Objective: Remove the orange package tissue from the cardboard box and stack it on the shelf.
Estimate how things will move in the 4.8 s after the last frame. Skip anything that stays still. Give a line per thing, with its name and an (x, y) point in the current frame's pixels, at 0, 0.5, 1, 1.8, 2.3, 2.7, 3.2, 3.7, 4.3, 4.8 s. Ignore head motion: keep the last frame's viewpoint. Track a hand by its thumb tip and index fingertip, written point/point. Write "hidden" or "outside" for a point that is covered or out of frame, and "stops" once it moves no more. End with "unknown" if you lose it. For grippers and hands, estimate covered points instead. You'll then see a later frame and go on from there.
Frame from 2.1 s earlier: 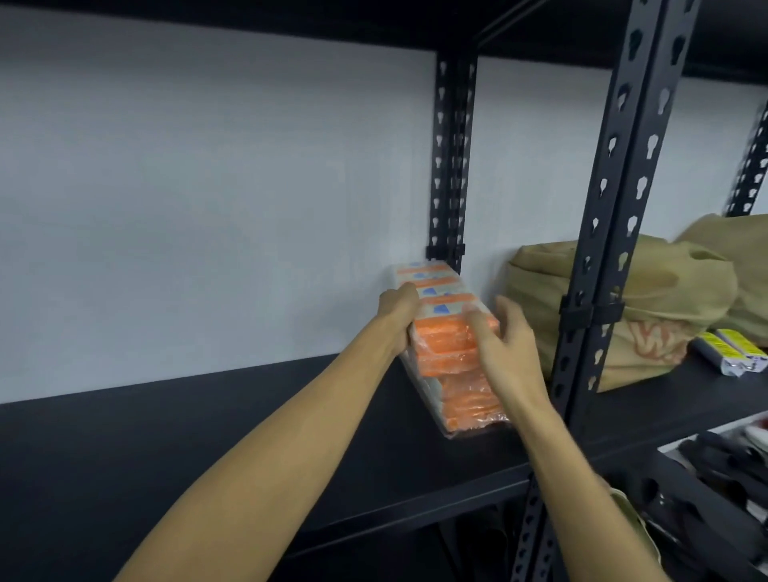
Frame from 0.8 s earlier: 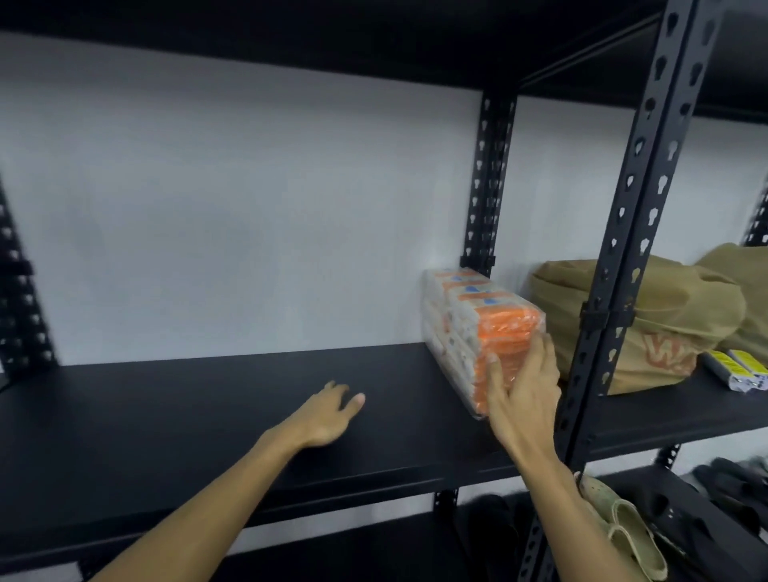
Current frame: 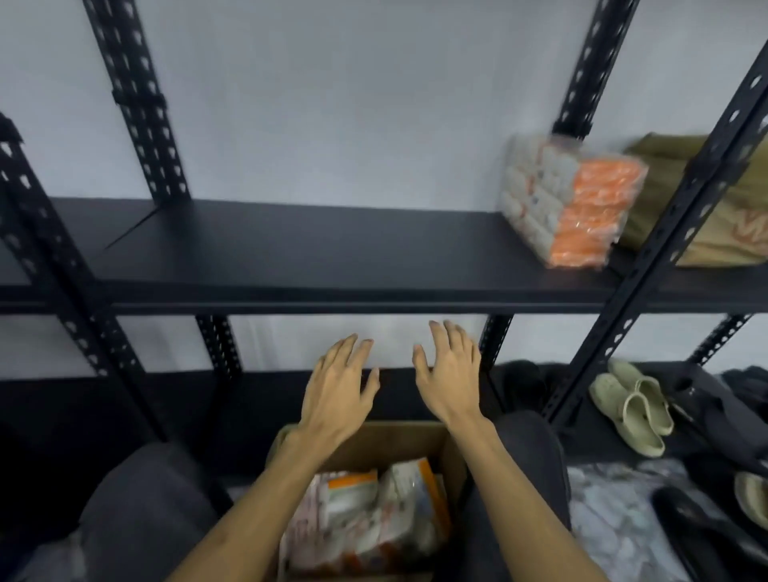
long orange tissue multipack: (360, 540) (361, 548) (366, 520) (366, 431) (403, 392) (417, 234) (402, 230) (400, 226) (397, 225) (392, 232)
left hand: (374, 372)/(366, 341) (346, 510)/(332, 480) (360, 524)/(340, 489) (343, 420)/(356, 432) (382, 374)/(393, 381) (396, 206)/(407, 236) (380, 211)/(368, 202) (379, 213)/(382, 213) (391, 206)/(376, 191) (393, 232)/(381, 220)
right hand: (420, 347)/(434, 325) (380, 529)/(393, 505) (371, 488)/(382, 476) (433, 407)/(438, 398) (435, 388)/(429, 375) (442, 218)/(437, 220) (422, 223)/(420, 213) (409, 226)/(411, 215) (410, 212)/(408, 210) (375, 205)/(373, 201)

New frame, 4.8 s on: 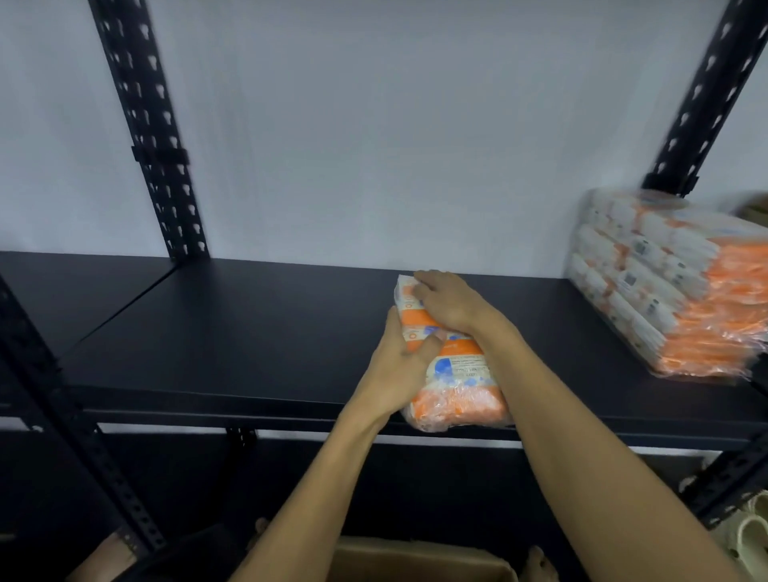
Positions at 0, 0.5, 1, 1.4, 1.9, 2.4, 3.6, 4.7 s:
long orange tissue multipack: (446, 354) (446, 353) (486, 353) (580, 357) (581, 336) (659, 228) outside outside
left hand: (442, 331)/(425, 310) (434, 321)/(414, 301) (451, 313)/(466, 311) (494, 290)/(531, 313) (476, 330)/(457, 308) (477, 330)/(459, 308) (478, 328)/(460, 305) (482, 334)/(473, 328)
right hand: (417, 284)/(414, 274) (446, 268)/(448, 255) (481, 343)/(491, 315) (536, 341)/(553, 316) (530, 341)/(554, 303) (587, 240)/(602, 209) (698, 173)/(712, 156) (686, 176)/(700, 156)

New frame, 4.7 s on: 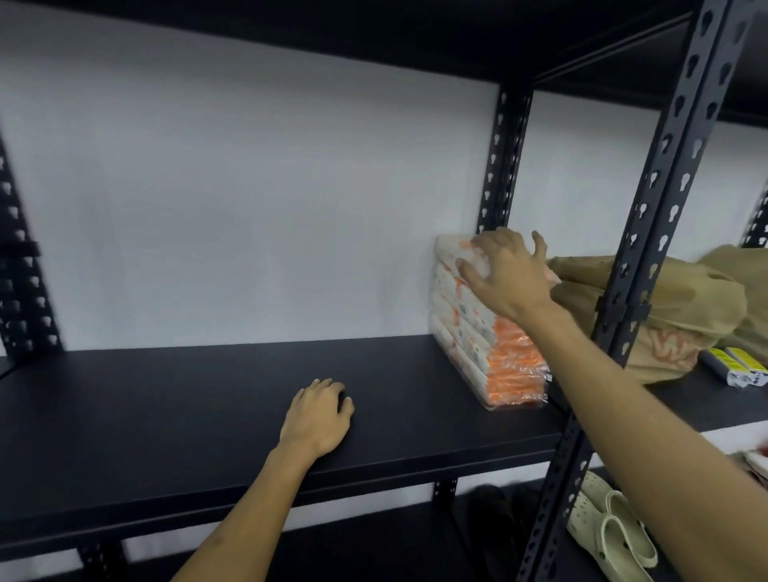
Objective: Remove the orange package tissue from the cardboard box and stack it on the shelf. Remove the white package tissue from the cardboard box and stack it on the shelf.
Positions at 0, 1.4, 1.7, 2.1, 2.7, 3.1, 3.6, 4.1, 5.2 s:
small white tissue pack with orange stripe: hidden outside outside outside outside outside (311, 539) (291, 427) (291, 433)
left hand: (348, 396)/(344, 391) outside outside outside outside outside (261, 532)/(253, 492) (261, 424)/(236, 423) (261, 425)/(266, 396)
right hand: (464, 260)/(474, 246) outside outside outside outside outside (374, 506)/(383, 495) (333, 395)/(338, 388) (327, 410)/(329, 391)

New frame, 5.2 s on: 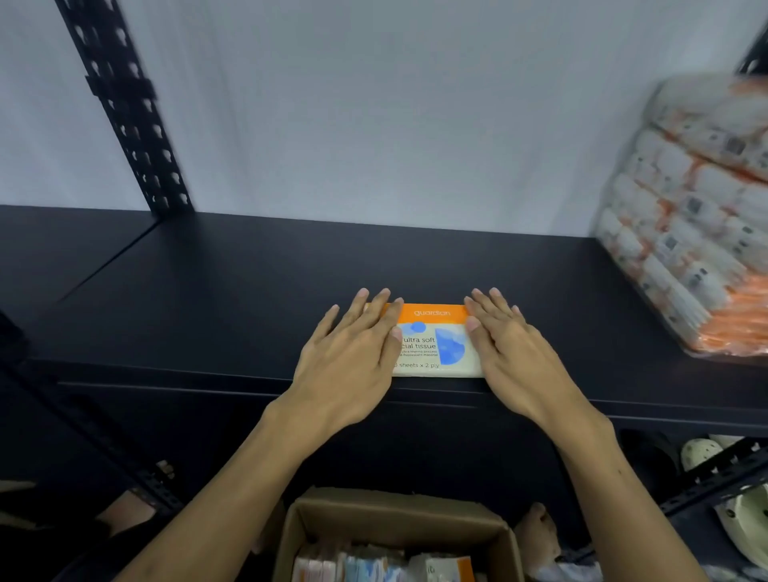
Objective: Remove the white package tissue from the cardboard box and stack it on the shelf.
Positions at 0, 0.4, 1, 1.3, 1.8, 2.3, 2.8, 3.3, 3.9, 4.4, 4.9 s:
small white tissue pack with orange stripe: (428, 340) (420, 337) (409, 338) (390, 323) (272, 255) (220, 223) (216, 220) (203, 218) (211, 222) stops
left hand: (397, 326)/(398, 290) (422, 326)/(419, 291) (377, 329)/(382, 294) (274, 286)/(272, 265) (176, 277)/(158, 252) (177, 275)/(152, 247) (178, 275)/(155, 248) (178, 273)/(155, 247) (179, 273)/(155, 254) (337, 348)/(314, 316) (411, 498)/(402, 435)
right hand: (472, 319)/(470, 295) (438, 319)/(433, 290) (444, 327)/(444, 292) (353, 328)/(351, 289) (223, 255)/(237, 231) (171, 220)/(190, 205) (162, 232)/(193, 215) (165, 213)/(197, 187) (345, 276)/(367, 258) (418, 357)/(430, 320) (445, 480)/(444, 416)

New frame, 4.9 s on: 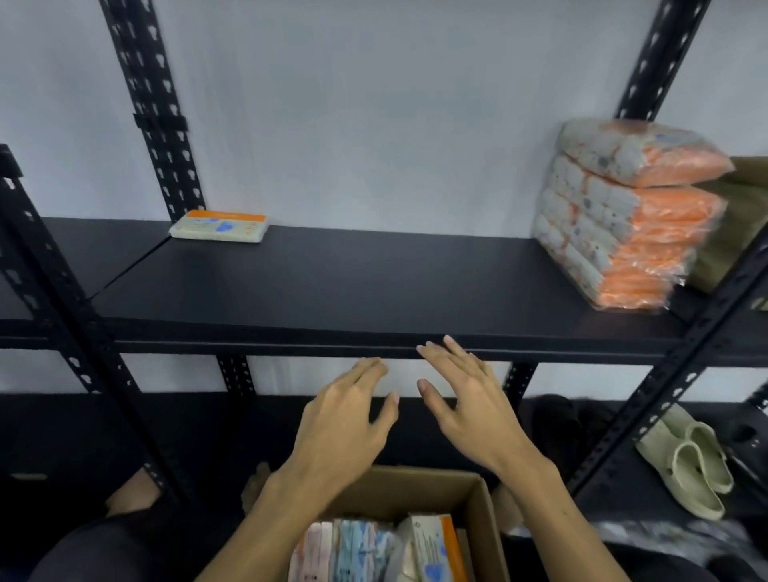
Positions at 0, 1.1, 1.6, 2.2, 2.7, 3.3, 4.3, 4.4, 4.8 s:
small white tissue pack with orange stripe: (436, 550) (442, 560) (405, 565) (383, 546) (384, 458) (382, 310) (388, 310) (387, 309) (378, 307)
left hand: (396, 390)/(389, 356) outside outside (364, 530)/(341, 504) (346, 409)/(335, 417) (354, 271)/(333, 281) (364, 287)/(367, 269) (363, 280)/(367, 265) (371, 298)/(374, 274)
right hand: (420, 381)/(418, 343) outside outside/(440, 567) (398, 566)/(407, 555) (418, 436)/(425, 441) (414, 280)/(429, 275) (421, 286)/(420, 270) (415, 278)/(415, 264) (393, 292)/(389, 270)

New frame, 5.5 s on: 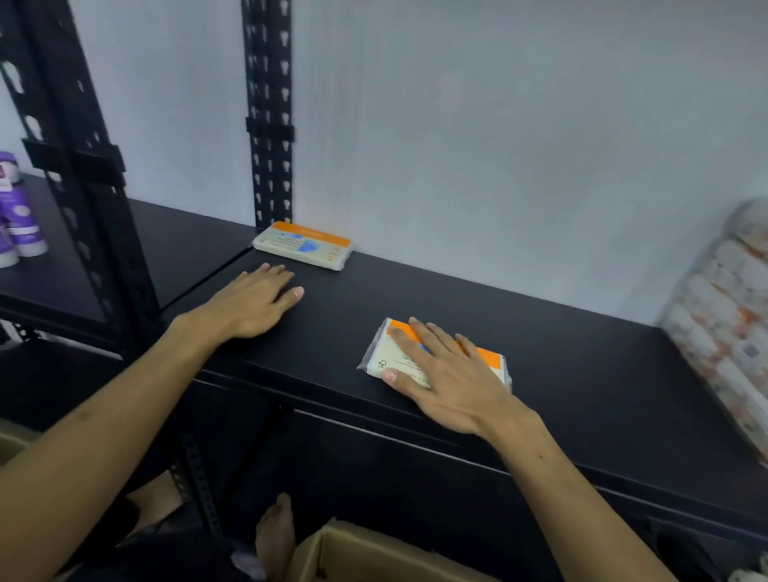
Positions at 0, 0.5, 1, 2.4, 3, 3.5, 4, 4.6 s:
small white tissue pack with orange stripe: (434, 359) (358, 276) (307, 235) stops
left hand: (298, 290)/(288, 272) (276, 283)/(263, 262) (278, 281)/(264, 257) (278, 280)/(264, 256) (279, 280)/(265, 256) (279, 281)/(265, 256) (278, 281)/(264, 257) (276, 304)/(266, 304)
right hand: (389, 370)/(394, 324) (322, 275)/(332, 247) (274, 237)/(289, 218) (346, 243)/(363, 242) (332, 264)/(344, 263) (332, 264)/(343, 266) (366, 284)/(381, 273) (450, 377)/(458, 355)

